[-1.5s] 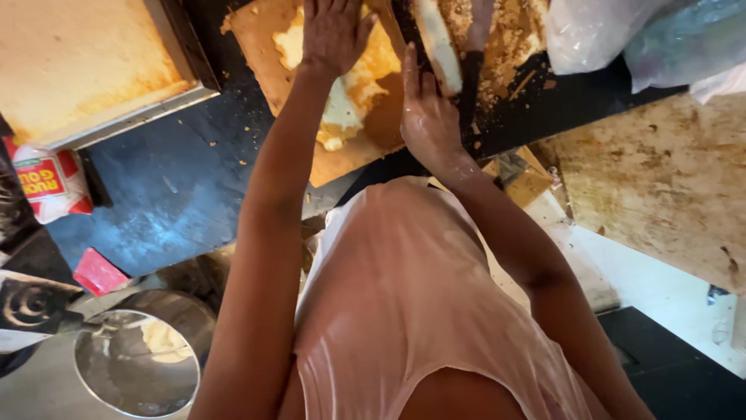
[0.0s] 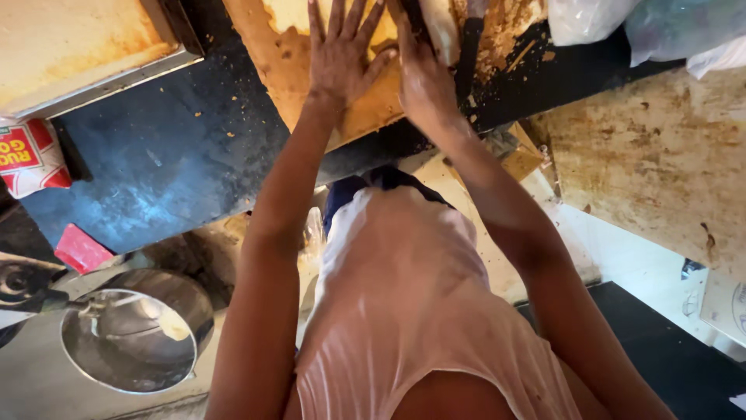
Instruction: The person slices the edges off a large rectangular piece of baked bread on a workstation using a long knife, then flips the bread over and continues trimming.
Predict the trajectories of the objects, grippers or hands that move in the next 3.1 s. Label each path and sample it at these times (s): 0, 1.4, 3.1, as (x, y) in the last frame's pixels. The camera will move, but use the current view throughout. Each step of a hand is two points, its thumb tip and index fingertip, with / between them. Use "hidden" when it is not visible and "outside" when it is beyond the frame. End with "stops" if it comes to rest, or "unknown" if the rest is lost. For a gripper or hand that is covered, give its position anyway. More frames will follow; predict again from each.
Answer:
rectangular baked bread slab: (326, 41) (343, 55) (337, 70)
long serrated knife with orange handle: (397, 12) (429, 72) (497, 32)
left hand: (395, 51)/outside (399, 52)/(378, 15) (270, 52)/(229, 37)
right hand: (410, 77)/(409, 18) (446, 147)/(447, 109) (416, 104)/(433, 90)

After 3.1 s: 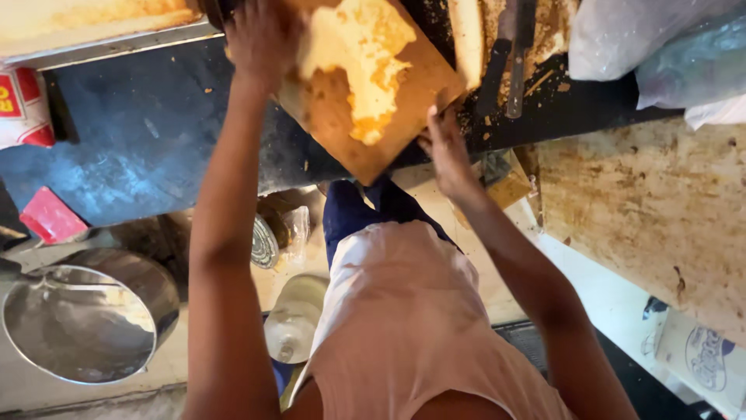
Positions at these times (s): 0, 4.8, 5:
rectangular baked bread slab: (359, 64) hidden (344, 75)
long serrated knife with orange handle: (521, 49) (469, 79) (491, 49)
right hand: (435, 107)/(449, 97) (473, 154)/(479, 121) (500, 123)/(503, 87)

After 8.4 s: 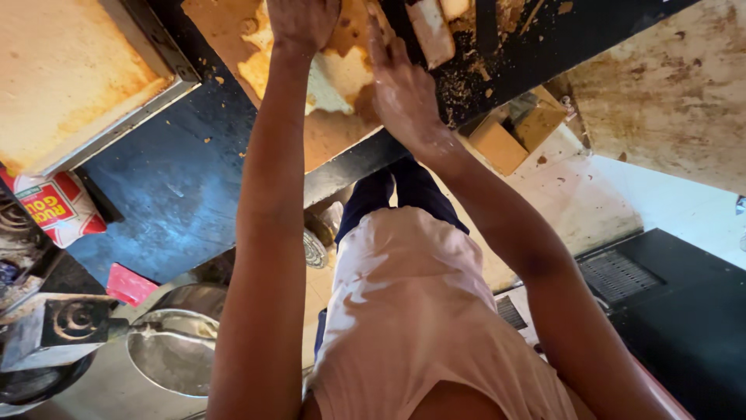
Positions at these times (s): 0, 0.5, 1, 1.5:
long serrated knife with orange handle: (374, 14) (377, 12) (393, 37) (393, 32)
right hand: (390, 74)/(377, 12) (405, 77)/(388, 29) (421, 103)/(408, 55) (423, 109)/(415, 61)

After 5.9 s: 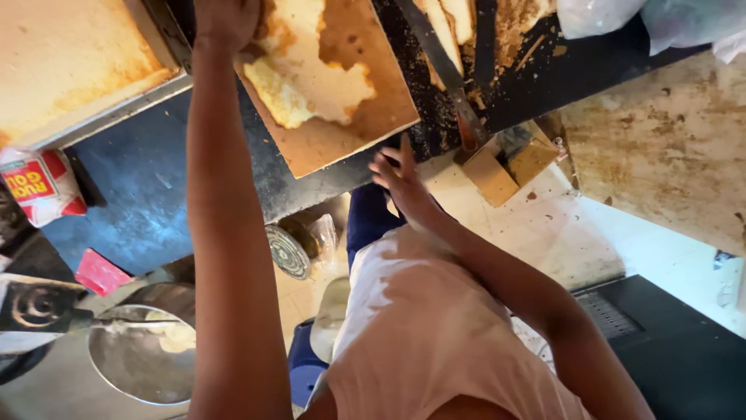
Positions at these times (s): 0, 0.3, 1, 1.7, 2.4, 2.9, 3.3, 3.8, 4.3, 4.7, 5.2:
rectangular baked bread slab: hidden (321, 81) (306, 98) (327, 97) (358, 79) (354, 73) (349, 78) (352, 85) (352, 86) (349, 79) (350, 80)
long serrated knife with orange handle: (438, 58) (438, 58) (438, 58) (436, 60) (375, 115) (340, 133) (288, 153) (330, 133) (315, 162) (280, 157) (362, 98)
right hand: (378, 155)/(407, 124) (395, 118)/(415, 97) (378, 66)/(390, 30) (475, 109)/(476, 75) (424, 166)/(422, 144) (391, 181)/(390, 159) (351, 188)/(349, 164) (385, 182)/(385, 158) (365, 198)/(363, 175) (340, 190)/(337, 169) (403, 125)/(402, 98)

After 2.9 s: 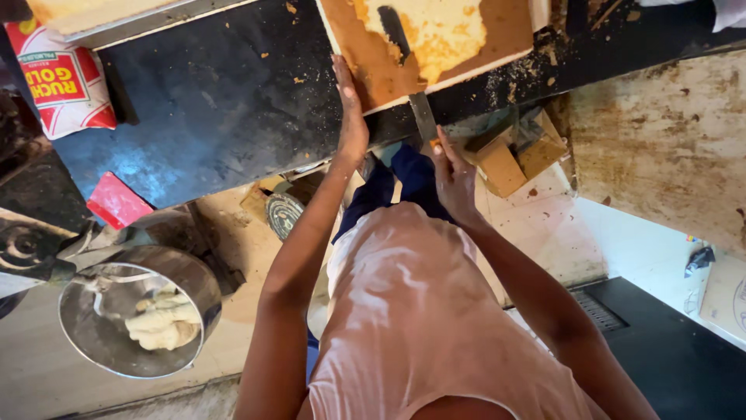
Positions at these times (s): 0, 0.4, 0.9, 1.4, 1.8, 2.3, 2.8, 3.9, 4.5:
rectangular baked bread slab: (422, 21) (417, 25) (418, 33) (417, 35) (417, 27) (420, 26) (438, 20) (438, 34) (441, 22)
long serrated knife with orange handle: (409, 76) (353, 87) (401, 72) (383, 100) (349, 86) (457, 32) (505, 43) (453, 29) (423, 35)
left hand: (348, 89)/(336, 58) (337, 93)/(328, 59) (338, 92)/(325, 60) (340, 91)/(326, 58) (333, 83)/(321, 56) (387, 91)/(359, 51) (440, 28)/outside (406, 17)/outside (408, 8)/outside
right hand: (438, 144)/(440, 121) (397, 144)/(397, 120) (432, 143)/(436, 118) (411, 157)/(413, 132) (387, 144)/(388, 121) (472, 80)/(473, 53) (500, 110)/(502, 89) (455, 76)/(458, 52) (433, 83)/(436, 61)

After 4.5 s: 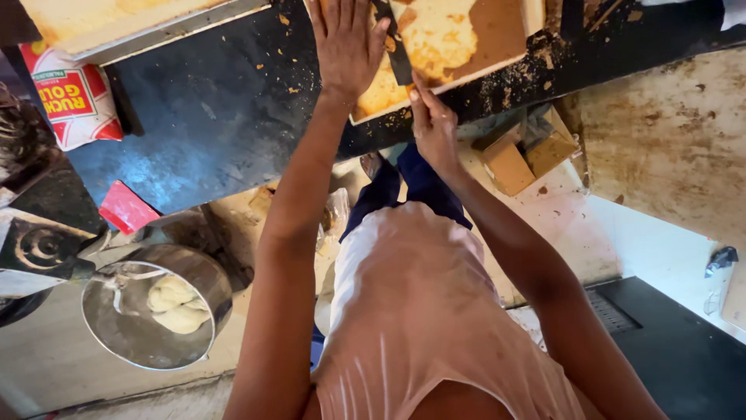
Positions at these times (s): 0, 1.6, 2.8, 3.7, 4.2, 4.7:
rectangular baked bread slab: (420, 29) (418, 35) (440, 22) (439, 17) (439, 22) (422, 26)
long serrated knife with orange handle: (394, 47) (425, 41) (380, 50) (367, 41) (427, 25) (476, 20)
left hand: (385, 18)/outside outside (320, 2)/outside outside outside (457, 3)/outside
right hand: (414, 91)/(417, 68) (445, 111)/(448, 87) (404, 102)/(402, 79) (384, 90)/(387, 65) (441, 77)/(434, 55) (495, 80)/(490, 54)

